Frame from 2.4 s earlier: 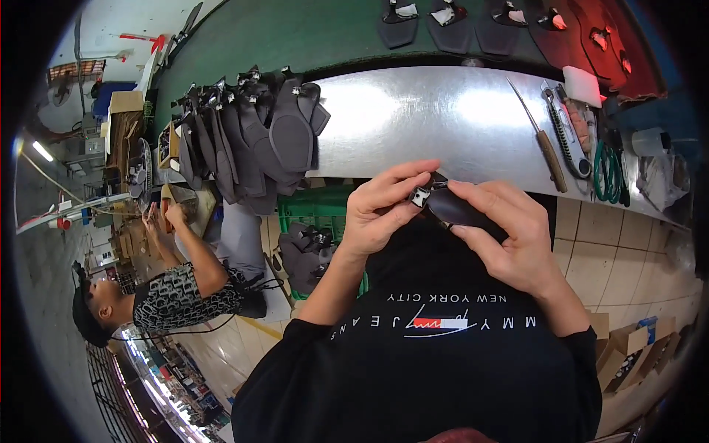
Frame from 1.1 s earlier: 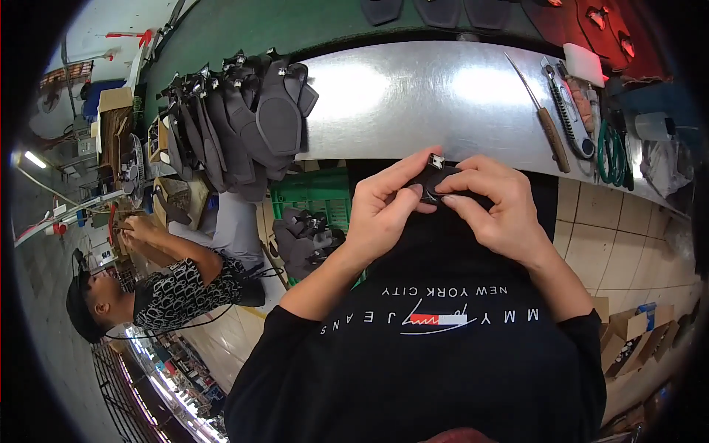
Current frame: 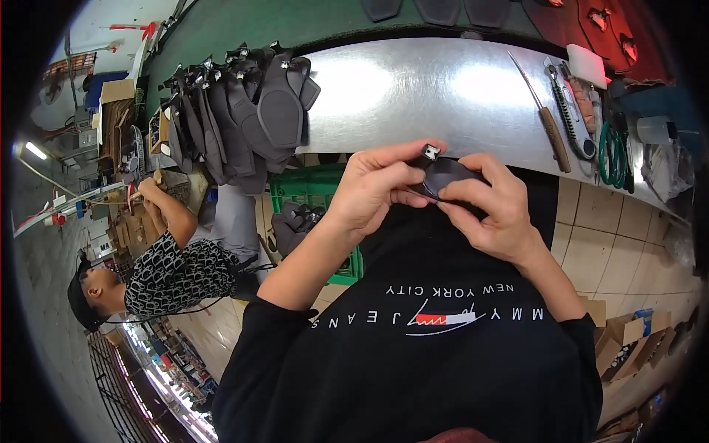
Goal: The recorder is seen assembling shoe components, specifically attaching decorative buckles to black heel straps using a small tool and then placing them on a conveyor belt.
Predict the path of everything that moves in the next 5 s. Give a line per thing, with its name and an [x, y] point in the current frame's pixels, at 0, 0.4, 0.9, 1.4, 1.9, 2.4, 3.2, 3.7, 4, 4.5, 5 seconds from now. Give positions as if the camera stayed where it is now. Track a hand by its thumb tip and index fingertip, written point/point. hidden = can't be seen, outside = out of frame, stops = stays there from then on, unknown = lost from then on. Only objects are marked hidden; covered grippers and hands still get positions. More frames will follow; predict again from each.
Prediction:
dark shoe sole with heel: [454, 179] [452, 191] [453, 200] [449, 199] [395, 98] [424, 85] [460, 114] [452, 135] [451, 142] [296, 101] [340, 80]
wooden-handled awl: [544, 115] [544, 115] [544, 115] [544, 115] [528, 87] [423, 179] [420, 176] [436, 164] [417, 169] [413, 162] [365, 206]
left hand: [415, 168]/[433, 143] [411, 166]/[435, 163] [417, 177]/[438, 181] [421, 190]/[425, 187] [334, 146]/[344, 134] [375, 140]/[388, 140] [347, 123]/[395, 130] [305, 140]/[391, 140] [299, 142]/[393, 140] [334, 111]/[367, 130] [337, 106]/[370, 120]
right hand: [452, 204]/[454, 188] [457, 194]/[466, 176] [449, 199]/[462, 199] [445, 203]/[453, 190] [525, 100]/[534, 77] [448, 191]/[431, 149] [431, 192]/[430, 145] [445, 182]/[435, 177] [437, 179]/[431, 173] [430, 176]/[430, 173] [390, 206]/[387, 204]

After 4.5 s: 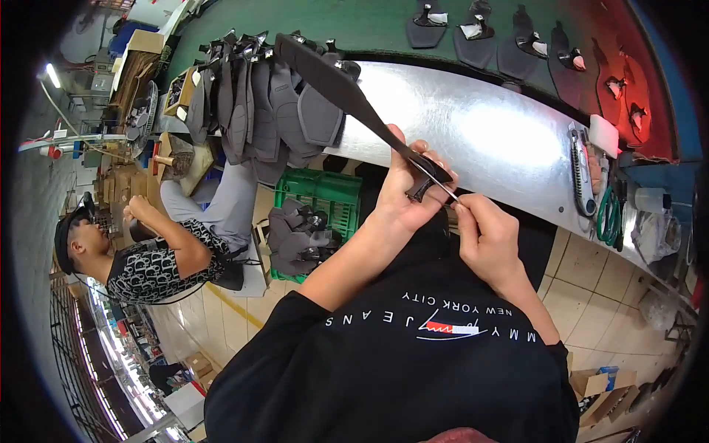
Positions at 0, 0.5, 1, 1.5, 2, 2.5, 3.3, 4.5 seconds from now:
dark shoe sole with heel: [357, 105] [396, 96] [419, 114] [440, 125] [439, 131] [401, 122] [416, 131] [376, 96]
dark shoe sole: [424, 27] [424, 27] [424, 27] [424, 27] [424, 27] [424, 27] [424, 27] [412, 2]
wooden-handled awl: [449, 193] [393, 223] [458, 162] [462, 164] [480, 147] [465, 203] [472, 190] [541, 138]
glossy black heel: [432, 19] [432, 19] [432, 19] [432, 19] [432, 19] [432, 19] [432, 19] [415, 19]
left hand: [389, 126]/[418, 153] [385, 121]/[414, 143] [402, 132]/[429, 159] [421, 139]/[440, 169] [437, 169]/[456, 161] [445, 178]/[445, 147] [444, 188]/[448, 158] [413, 22]/[404, 14]
right hand: [462, 209]/[464, 206] [418, 228]/[417, 226] [450, 176]/[453, 164] [448, 184]/[455, 182] [464, 161]/[461, 153] [473, 213]/[472, 170] [474, 201]/[452, 186] [546, 157]/[548, 129]

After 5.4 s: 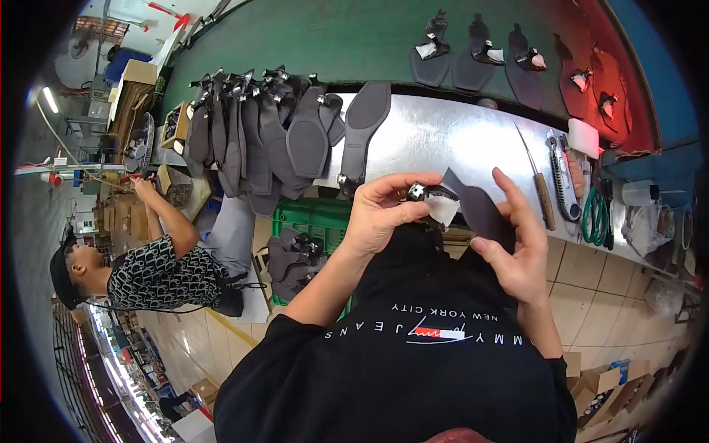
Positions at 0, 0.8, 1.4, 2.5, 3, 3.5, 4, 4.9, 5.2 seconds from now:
dark shoe sole: [479, 210] [465, 231] [464, 235] [471, 236] [462, 229] stops
glossy black heel: [435, 203] [430, 209] [431, 210] [446, 224] [443, 217] [443, 215] [433, 216] [429, 233] [426, 232]
left hand: [422, 209]/[425, 181] [419, 219]/[427, 190] [421, 226]/[427, 193] [424, 231]/[445, 210] [426, 228]/[443, 200] [432, 218]/[441, 196] [420, 208]/[435, 182] [437, 226]/[442, 219] [437, 225]/[437, 220]
right hand: [480, 237]/[493, 195] [473, 257]/[475, 220] [471, 255]/[472, 219] [464, 247]/[464, 218] [462, 243]/[454, 233] [450, 252]/[452, 234] [452, 242]/[456, 227] [452, 237]/[463, 231] [451, 235]/[459, 226]

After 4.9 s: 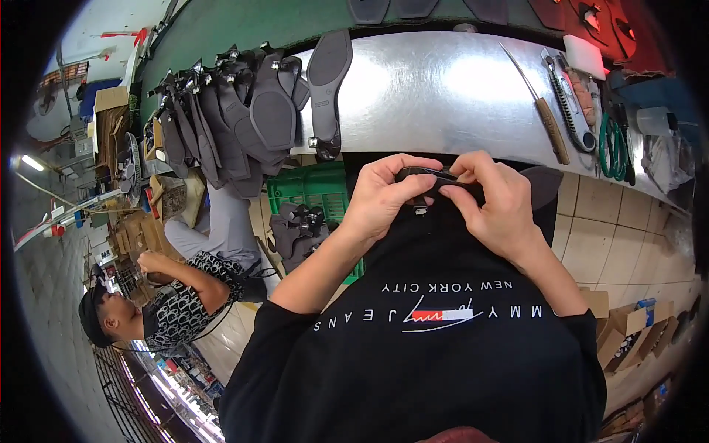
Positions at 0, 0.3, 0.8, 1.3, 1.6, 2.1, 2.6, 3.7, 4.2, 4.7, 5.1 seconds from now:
dark shoe sole: [460, 183] [459, 180] [419, 99] [431, 82] [447, 81] [481, 129] [455, 149] [352, 82] [310, 72] [305, 78] [305, 78]
dark shoe sole: [368, 10] [368, 10] [368, 10] [368, 10] [368, 10] [368, 10] [368, 10] [368, 10] [368, 10] [368, 10] outside
wooden-handled awl: [539, 106] [539, 106] [539, 106] [430, 173] [437, 159] [423, 176] [417, 165] [406, 175] [463, 127] [533, 76] [540, 94]
glossy black heel: [419, 186] [415, 186] [349, 160] [396, 163] [408, 168] [396, 165] [375, 172] [400, 167] [311, 131] [295, 135] [295, 135]
left hand: [432, 176]/[437, 166] [433, 175]/[431, 169] [353, 136]/[360, 125] [387, 129]/[404, 130] [400, 127]/[415, 135] [337, 127]/[409, 137] [300, 159]/[399, 142] [340, 107]/[392, 129] [307, 76]/[317, 88] [338, 2]/[314, 1] outside
right hand: [452, 186]/[463, 178] [450, 184]/[457, 172] [504, 105]/[506, 70] [456, 178]/[444, 134] [451, 171]/[441, 136] [437, 189]/[427, 153] [439, 176]/[428, 168] [430, 187]/[433, 186] [479, 146]/[476, 150] [539, 104]/[537, 88] [538, 103]/[539, 69]

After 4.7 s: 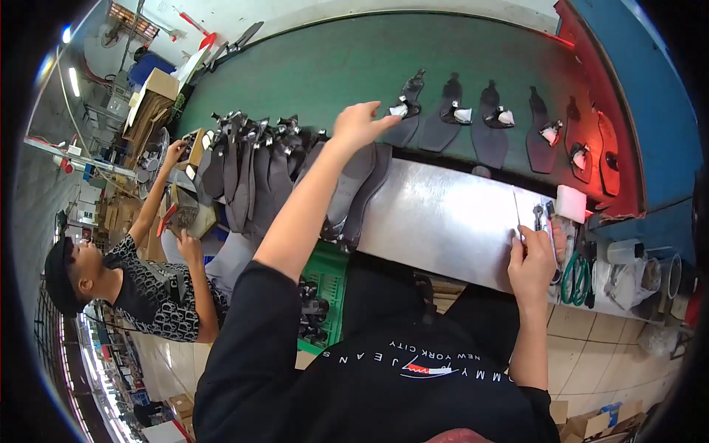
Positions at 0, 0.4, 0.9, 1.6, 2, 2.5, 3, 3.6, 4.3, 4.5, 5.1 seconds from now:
dark shoe sole: [403, 116] [404, 119] [395, 101] [499, 260] [448, 282] [444, 283] [441, 288] [437, 294] [442, 288] [439, 290] [435, 289]
wooden-handled awl: [518, 225] [518, 243] stops
glossy black heel: [403, 109] [407, 96] [389, 89] [422, 245] [411, 255] [411, 259] [413, 264] [414, 276] stops
left hand: [394, 118]/[375, 107] [406, 103]/[397, 99] [398, 96]/[390, 79] [411, 243]/[422, 221] [404, 262]/[412, 239] [404, 269]/[413, 246] [405, 278]/[414, 254] [401, 289]/[419, 267] [400, 279]/[424, 257] [400, 280]/[426, 258] [406, 281]/[420, 259]
right hand: [521, 242]/[523, 229] [520, 241]/[528, 215] [514, 250]/[520, 228] [485, 274]/[509, 255] [441, 301]/[454, 263] [441, 304]/[450, 268] [441, 306]/[448, 270] [438, 307]/[442, 278] [437, 299]/[440, 275] [436, 300]/[435, 286] [430, 308]/[427, 291]

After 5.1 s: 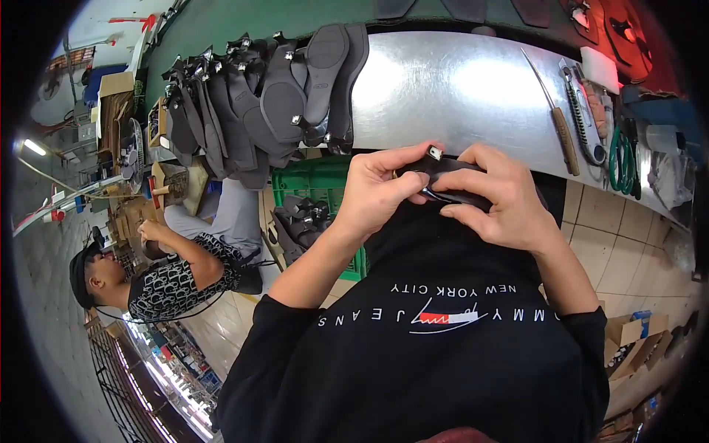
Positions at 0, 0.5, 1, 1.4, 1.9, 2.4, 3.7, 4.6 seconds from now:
dark shoe sole: [460, 179] [456, 178] [456, 189] [456, 199] [454, 198] [442, 118] [473, 139] [388, 70]
wooden-handled awl: [555, 115] [555, 115] [555, 115] [555, 115] [555, 115] [544, 102] [427, 176] [427, 169]
glossy black heel: [432, 166] [427, 162] [425, 185] [425, 196] [419, 205] [387, 176] [404, 175] [404, 178]
left hand: [421, 176]/[432, 144] [420, 169]/[432, 140] [414, 159]/[435, 156] [426, 177]/[441, 178] [426, 194]/[432, 186] [381, 151]/[392, 142] [351, 137]/[410, 146] [355, 124]/[403, 129]
right hand: [458, 206]/[451, 184] [452, 201]/[452, 187] [455, 193]/[469, 179] [453, 198]/[467, 193] [451, 200]/[459, 194] [544, 110]/[545, 89] [435, 189]/[422, 166] [438, 188]/[440, 193]

